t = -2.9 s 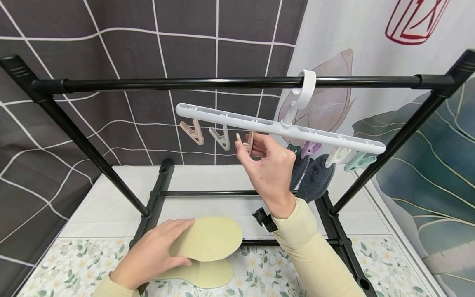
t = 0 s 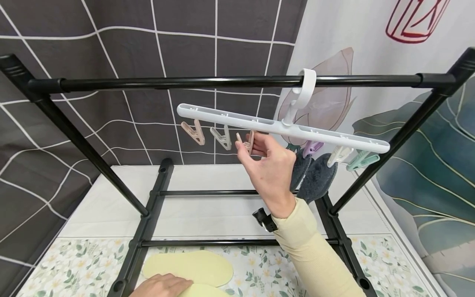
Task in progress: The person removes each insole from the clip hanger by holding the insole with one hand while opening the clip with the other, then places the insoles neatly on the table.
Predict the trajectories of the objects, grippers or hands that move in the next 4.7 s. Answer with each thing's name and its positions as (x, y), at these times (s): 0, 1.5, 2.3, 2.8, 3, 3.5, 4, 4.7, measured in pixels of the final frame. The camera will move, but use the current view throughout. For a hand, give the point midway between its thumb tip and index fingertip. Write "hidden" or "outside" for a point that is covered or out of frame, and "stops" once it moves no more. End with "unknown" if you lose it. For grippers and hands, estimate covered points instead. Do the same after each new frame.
left hand: outside outside (195, 294) (203, 279) (205, 275) (210, 253) (225, 221) (244, 191)
right hand: (247, 139) (247, 139) (246, 140) (251, 147) (257, 150) (284, 153) (318, 150) (317, 146)

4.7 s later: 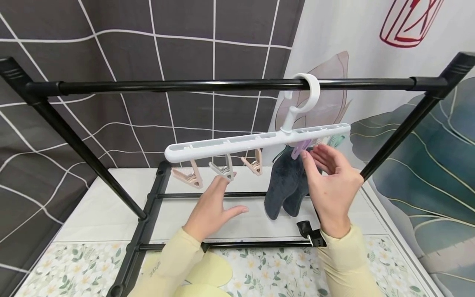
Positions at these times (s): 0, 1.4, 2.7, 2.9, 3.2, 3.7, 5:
white clip hanger: (284, 136) (287, 136) (287, 135) (287, 135) (287, 135) (289, 135) (301, 135)
left hand: (243, 192) (278, 180) (284, 181) (284, 181) (284, 181) (283, 178) (274, 185)
right hand: (314, 148) (305, 137) (307, 138) (307, 138) (307, 137) (308, 137) (314, 139)

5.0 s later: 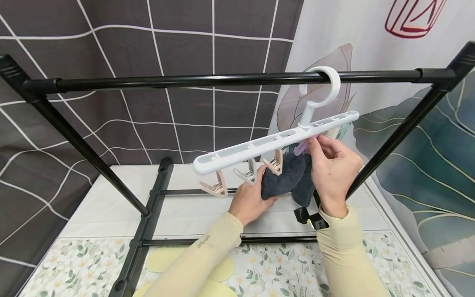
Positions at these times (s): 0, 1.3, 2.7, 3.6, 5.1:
dark gray fleece insole: (281, 177) (270, 191) (282, 211) (289, 225) (294, 249)
left hand: (275, 182) (261, 195) (272, 213) (280, 228) (290, 255)
right hand: (316, 135) (323, 141) stops

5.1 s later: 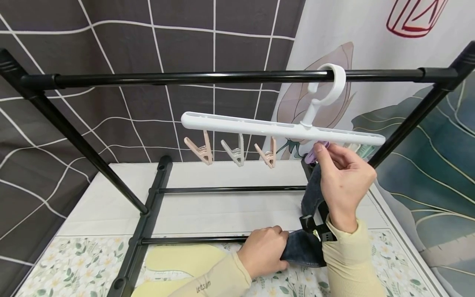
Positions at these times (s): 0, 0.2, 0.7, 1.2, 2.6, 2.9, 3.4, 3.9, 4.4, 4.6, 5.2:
dark gray fleece insole: (293, 247) (294, 250) (295, 258) (296, 262) (295, 263) (295, 264) (295, 264) (290, 264) stops
left hand: (290, 253) (291, 257) (291, 263) (291, 266) (290, 261) (290, 265) (291, 270) (296, 273) (293, 251) (293, 237) (294, 201)
right hand: (325, 143) (326, 143) (325, 144) (325, 143) (327, 143) (327, 143) (328, 142) (331, 143) (343, 144) (350, 143) (364, 141)

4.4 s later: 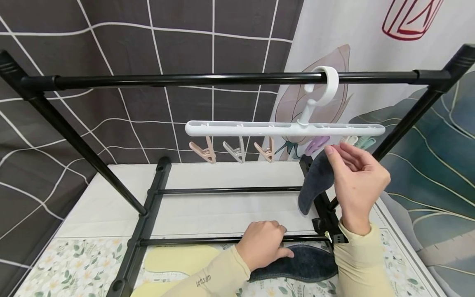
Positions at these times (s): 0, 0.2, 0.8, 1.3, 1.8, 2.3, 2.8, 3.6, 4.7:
dark gray fleece insole: (316, 179) (316, 179) (316, 179) (316, 179) (316, 179) (316, 179) (310, 174) stops
white clip hanger: (301, 130) (301, 130) (301, 130) (301, 130) (302, 130) (302, 130) (297, 129) (292, 129) (293, 129)
left hand: (291, 251) (292, 237) (292, 201) (297, 182) (298, 172) (301, 181) (306, 181) stops
right hand: (340, 145) (347, 144) (361, 141) (356, 138) (347, 132) (344, 133) stops

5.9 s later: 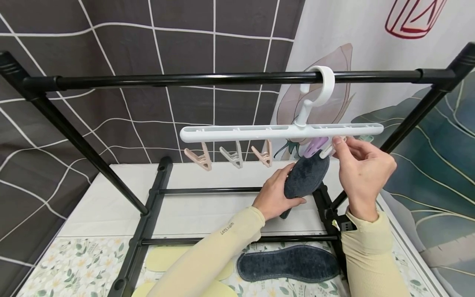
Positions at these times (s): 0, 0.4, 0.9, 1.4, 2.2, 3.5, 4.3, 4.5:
dark gray fleece insole: (304, 179) (302, 180) (301, 182) (303, 185) (307, 199) (309, 224) (306, 248) (307, 258)
left hand: (305, 182) (302, 182) (298, 185) (299, 189) (302, 202) (307, 231) (304, 258) (305, 265)
right hand: (346, 135) (346, 135) (347, 134) (349, 134) (350, 135) (355, 135) stops

